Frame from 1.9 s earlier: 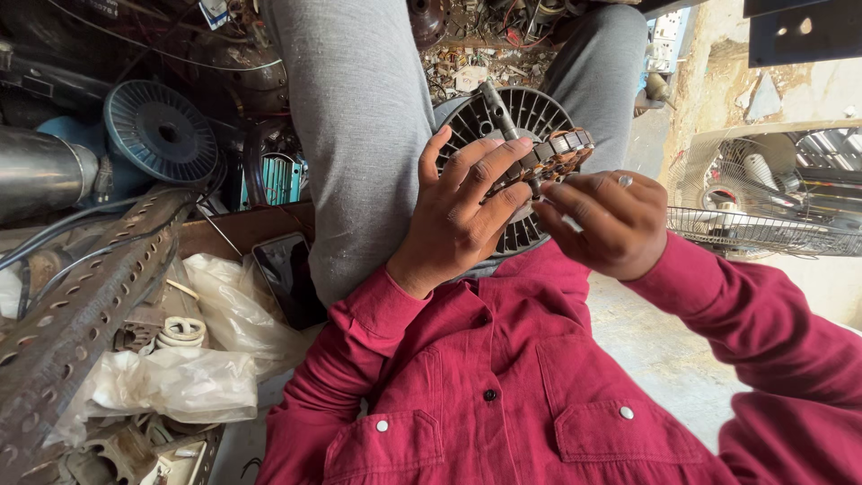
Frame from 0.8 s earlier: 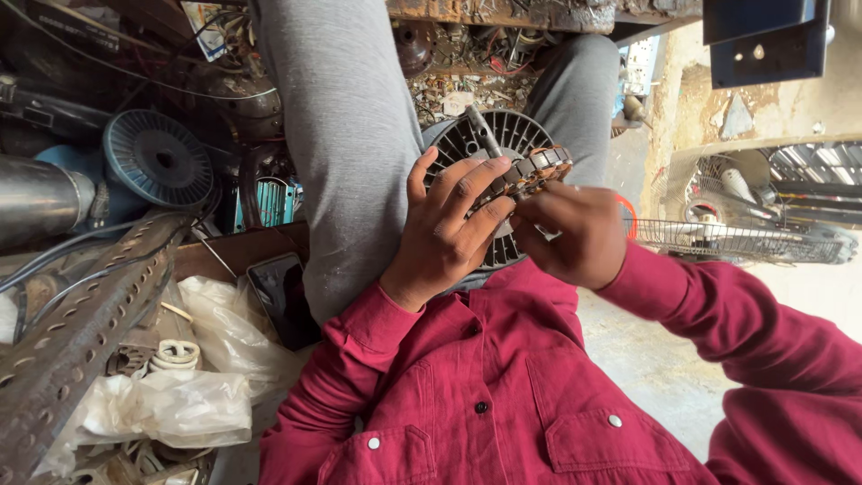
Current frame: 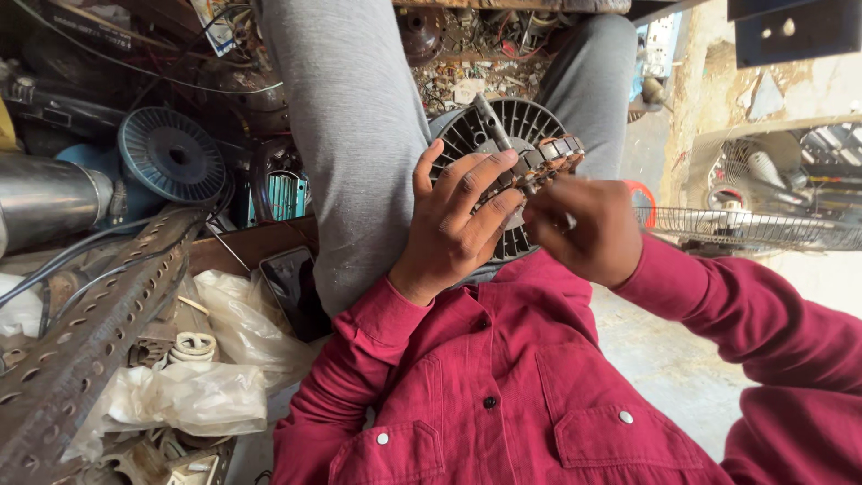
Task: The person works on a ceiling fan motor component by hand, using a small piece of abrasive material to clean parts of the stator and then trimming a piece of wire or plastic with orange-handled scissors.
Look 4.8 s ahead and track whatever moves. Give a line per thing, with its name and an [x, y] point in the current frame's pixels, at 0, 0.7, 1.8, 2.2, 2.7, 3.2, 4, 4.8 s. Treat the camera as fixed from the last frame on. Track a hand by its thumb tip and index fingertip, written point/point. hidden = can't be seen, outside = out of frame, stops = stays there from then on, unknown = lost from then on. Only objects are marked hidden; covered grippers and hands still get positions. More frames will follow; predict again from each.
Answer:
ceiling fan stator with copper windings and shaft: [525, 167] [534, 170] [540, 160] [546, 153] [546, 163] [544, 161] [540, 158] [529, 160]
left hand: [508, 204]/[516, 193] [516, 204]/[528, 192] [525, 197]/[531, 185] [534, 196]/[534, 181] [517, 214]/[491, 198] [533, 206]/[535, 194] [536, 206]/[543, 195] [527, 200]/[536, 187]
right hand: [534, 222]/[539, 219] [535, 226]/[540, 210] [574, 214]/[575, 195] [557, 211]/[567, 194] [559, 192]/[568, 189] [562, 204]/[583, 194] [540, 208]/[557, 191] [539, 199]/[547, 186]

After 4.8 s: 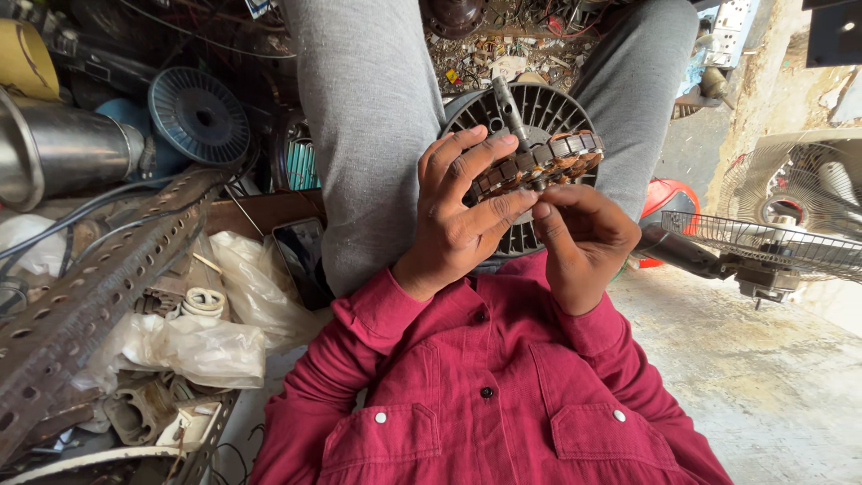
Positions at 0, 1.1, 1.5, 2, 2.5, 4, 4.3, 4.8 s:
left hand: [525, 204]/[534, 193] [518, 207]/[525, 185] [505, 204]/[516, 195] [509, 205]/[514, 197] [510, 203]/[512, 197] stops
right hand: [541, 204]/[551, 191] [542, 204]/[586, 192] [540, 203]/[584, 189] [533, 214]/[548, 193] [534, 212]/[529, 217] [523, 218]/[525, 211] [518, 227]/[528, 201] [526, 220]/[523, 211]

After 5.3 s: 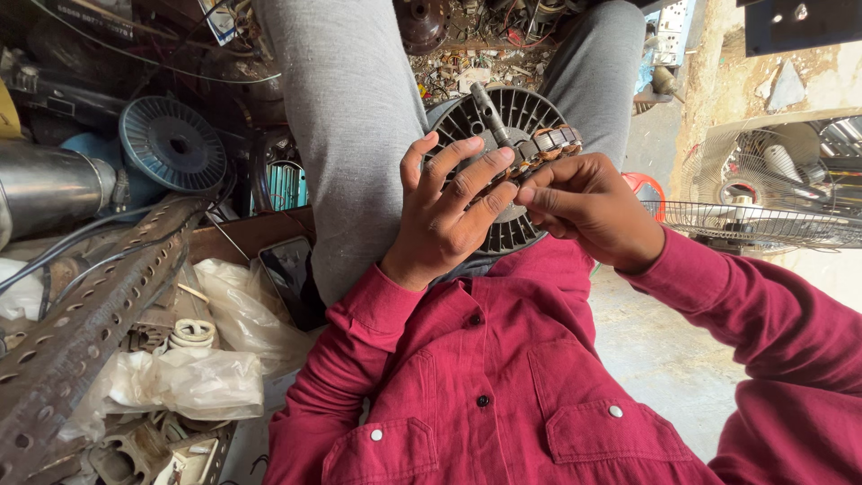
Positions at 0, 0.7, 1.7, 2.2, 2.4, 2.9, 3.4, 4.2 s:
left hand: [506, 189]/[509, 188] [506, 188]/[511, 184] [506, 199]/[482, 194] [493, 194]/[478, 193] [492, 192]/[480, 192] [499, 192]/[495, 181] [498, 201]/[496, 195] [522, 214]/[520, 204]
right hand: [530, 194]/[523, 200] [524, 198]/[528, 189] [532, 203]/[536, 199] [525, 197]/[534, 178] [515, 195]/[520, 187] stops

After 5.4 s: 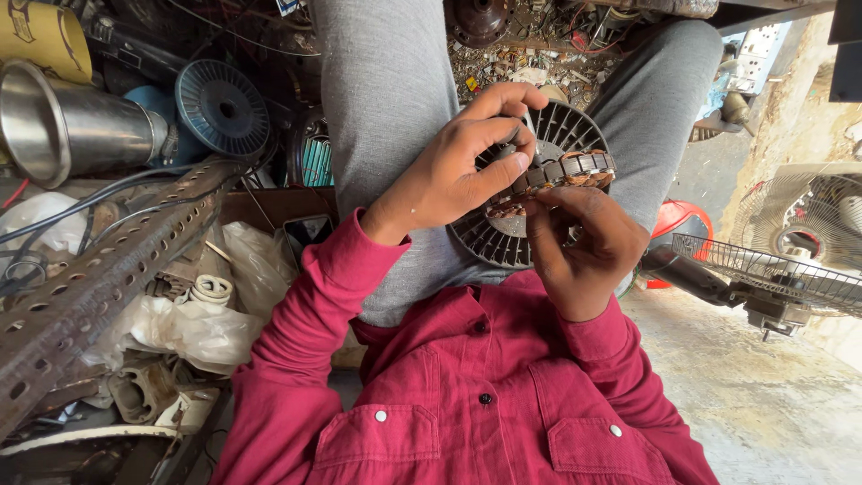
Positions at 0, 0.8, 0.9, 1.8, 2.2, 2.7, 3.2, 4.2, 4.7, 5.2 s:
left hand: [523, 161]/[521, 158] [516, 151]/[536, 146] [507, 133]/[531, 129] [514, 216]/[538, 201] [510, 240]/[508, 228] [506, 244]/[504, 229] [495, 222]/[495, 212] [511, 254]/[512, 244] [509, 256]/[510, 246] [500, 253]/[504, 239]
right hand: [533, 204]/[546, 197] [533, 205]/[548, 194] [534, 205]/[549, 195] [527, 234]/[537, 229] [522, 238]/[534, 231] [517, 235]/[523, 229] [528, 235]/[530, 228] [533, 233]/[524, 238] [525, 232]/[518, 236] [523, 226]/[529, 224]

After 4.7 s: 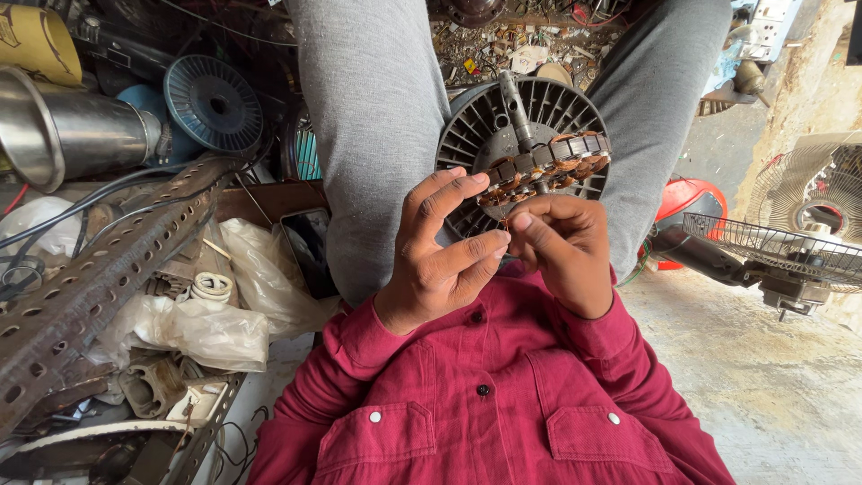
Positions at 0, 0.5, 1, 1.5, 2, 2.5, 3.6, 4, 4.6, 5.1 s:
left hand: [503, 245]/[503, 235] [493, 242]/[497, 228] [501, 247]/[503, 235] [503, 251]/[504, 238] [502, 249]/[505, 237] [499, 250]/[501, 238] [496, 251]/[499, 241] [495, 248]/[492, 237] [499, 250]/[496, 241] [504, 257]/[511, 254]
right hand: [521, 219]/[514, 224] [518, 213]/[523, 212] [519, 222]/[511, 222] [519, 222]/[508, 218] [517, 221]/[515, 225] [515, 232]/[518, 204] [530, 227]/[539, 223] [541, 225]/[544, 218] [547, 220]/[547, 239] [509, 235]/[511, 223]

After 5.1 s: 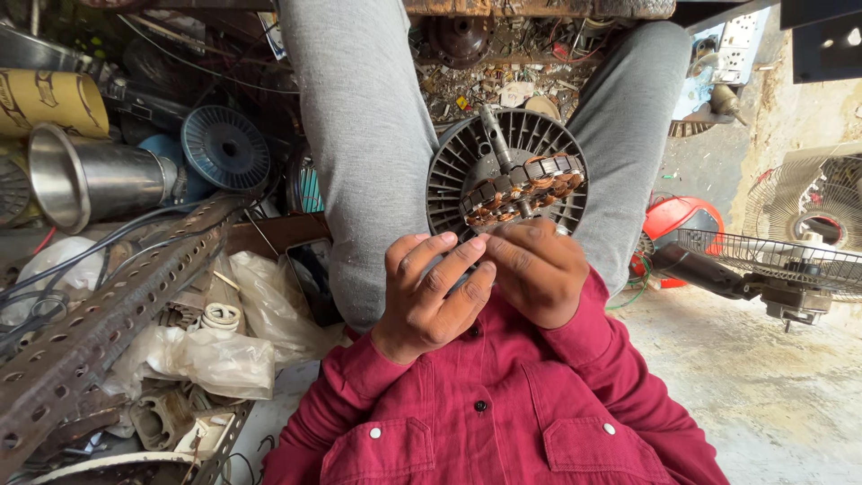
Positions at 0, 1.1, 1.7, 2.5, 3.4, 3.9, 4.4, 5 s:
ceiling fan stator with copper windings and shaft: [523, 186] [516, 183] [512, 183] [504, 204] [520, 214] [515, 208] [528, 225] [511, 205]
left hand: [483, 270]/[488, 266] [485, 177]/[483, 179] [482, 159]/[481, 171] [445, 146]/[461, 159] [493, 171]/[502, 176] [453, 170]/[478, 176] [473, 226]/[495, 182] [454, 202]/[485, 179]
right hand: [486, 249]/[485, 237] [504, 211]/[508, 212] [495, 201]/[506, 211] [505, 217]/[510, 211] [516, 239]/[524, 232] [577, 223]/[600, 171] [594, 236]/[593, 193] [504, 239]/[517, 231]

